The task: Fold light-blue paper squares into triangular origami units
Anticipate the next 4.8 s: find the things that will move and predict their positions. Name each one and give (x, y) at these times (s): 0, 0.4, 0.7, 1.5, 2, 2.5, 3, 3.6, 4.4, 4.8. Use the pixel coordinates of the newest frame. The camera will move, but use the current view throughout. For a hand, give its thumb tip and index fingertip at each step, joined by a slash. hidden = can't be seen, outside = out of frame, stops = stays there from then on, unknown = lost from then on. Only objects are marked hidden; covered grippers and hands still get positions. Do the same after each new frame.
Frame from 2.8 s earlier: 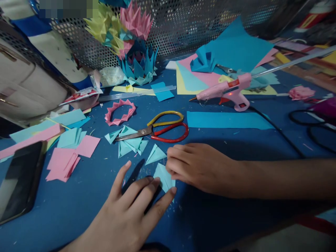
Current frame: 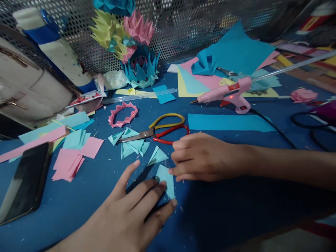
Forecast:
light-blue folded paper triangle: (166, 180) (168, 184) (167, 183) (167, 182) (168, 184) stops
left hand: (168, 214)/(176, 202) (160, 200)/(170, 192) (164, 180)/(157, 170) (163, 178)/(160, 168) (161, 172)/(160, 174) (162, 174)/(161, 182) (154, 184)/(156, 186) (158, 206)/(169, 191) (165, 190)/(166, 188) (166, 203)/(165, 190)
right hand: (178, 179)/(173, 173) (171, 178)/(172, 172) (169, 178)/(166, 165) (169, 178)/(167, 166) (170, 177)/(170, 168) (171, 173)/(176, 173) (178, 178)/(178, 174) (177, 179)/(169, 175) (178, 181)/(176, 178) (179, 179)/(178, 179)

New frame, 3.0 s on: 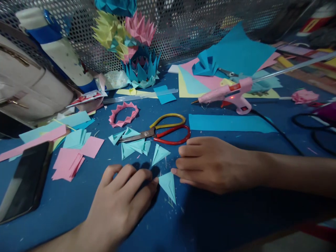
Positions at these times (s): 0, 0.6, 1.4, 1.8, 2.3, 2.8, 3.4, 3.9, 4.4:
light-blue folded paper triangle: (168, 185) (169, 184) (171, 186) (169, 187) (170, 188) (171, 189) (170, 185) (166, 176) (169, 170)
left hand: (155, 184)/(157, 186) (158, 207)/(169, 191) (165, 190)/(167, 188) (166, 204)/(165, 191) (162, 198)/(165, 194) (167, 195)/(172, 190) (157, 179)/(168, 187) (171, 180)/(161, 192) (169, 171)/(161, 190)
right hand: (178, 179)/(179, 175) (178, 179)/(169, 175) (178, 182)/(177, 179) (180, 180)/(179, 179) (178, 178)/(176, 176) (172, 177)/(172, 175) (174, 184)/(174, 182) (172, 177)/(177, 165) (171, 178)/(189, 183)

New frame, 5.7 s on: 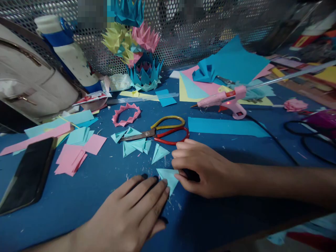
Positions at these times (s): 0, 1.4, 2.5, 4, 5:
left hand: (168, 221)/(172, 193) (170, 235)/(167, 185) (170, 236)/(166, 186) (171, 215)/(168, 185) (160, 161)/(161, 168)
right hand: (178, 172)/(187, 176) (175, 169)/(178, 171) (178, 172)/(170, 172) (180, 166)/(186, 171) (170, 165)/(173, 167)

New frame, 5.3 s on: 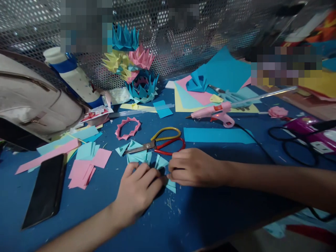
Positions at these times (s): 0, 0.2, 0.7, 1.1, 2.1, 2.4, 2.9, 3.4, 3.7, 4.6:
light-blue folded paper triangle: (171, 185) (171, 184) (170, 182) (169, 182) (167, 182) (166, 178) (166, 180) (166, 180) (165, 178) (168, 181)
left hand: (164, 178)/(165, 180) (163, 185)/(166, 183) (164, 178)/(160, 180) (161, 179)/(158, 178) (174, 179)/(163, 182) (172, 175)/(161, 180) (168, 172)/(164, 176) (168, 171)/(162, 179) (166, 168)/(162, 176) (170, 173)/(163, 183)
right hand: (170, 176)/(177, 176) (173, 178)/(176, 177) (177, 181)/(180, 176) (169, 181)/(169, 175) (170, 182)/(173, 183) (170, 180)/(172, 181) (172, 180)/(175, 183) stops

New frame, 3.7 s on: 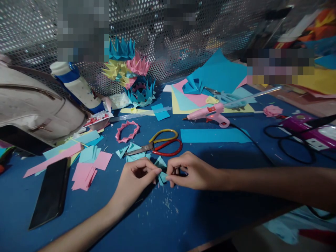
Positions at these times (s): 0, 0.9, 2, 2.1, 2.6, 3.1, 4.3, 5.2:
light-blue folded paper triangle: (162, 178) (165, 181) (153, 183) stops
left hand: (162, 168)/(158, 176) (165, 173)/(159, 183) (96, 146)/(96, 144) (90, 143)/(90, 140) (87, 149)/(86, 146) (85, 150)/(84, 148) unknown
right hand: (168, 178)/(172, 183) (166, 179)/(173, 183) (173, 185)/(174, 187) (173, 185)/(175, 188) (173, 192)/(175, 190) stops

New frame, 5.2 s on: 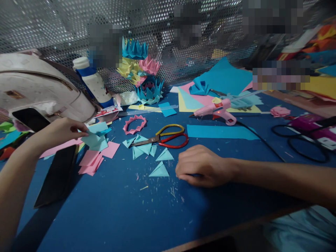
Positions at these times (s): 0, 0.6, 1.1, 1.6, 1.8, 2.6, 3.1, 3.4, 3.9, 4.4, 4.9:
light-blue folded paper triangle: (160, 171) (160, 171) (160, 171) (160, 171) (157, 165) (162, 154) stops
light-blue paper square: (91, 139) (90, 135) (86, 118) (123, 138) (145, 150) (171, 177) (170, 172) (170, 173) (170, 168) (171, 169) (171, 172)
left hand: (88, 134)/(84, 134) (84, 130)/(84, 130) (83, 113)/(82, 111) unknown
right hand: (180, 177)/(182, 179) (181, 177)/(182, 180) (189, 212)/(167, 204) (182, 205)/(162, 194) (179, 198)/(160, 187) (174, 167)/(179, 169) (175, 162)/(179, 166) (174, 163)/(180, 167) (175, 162)/(180, 166) (175, 172)/(168, 161) (179, 174)/(177, 174)

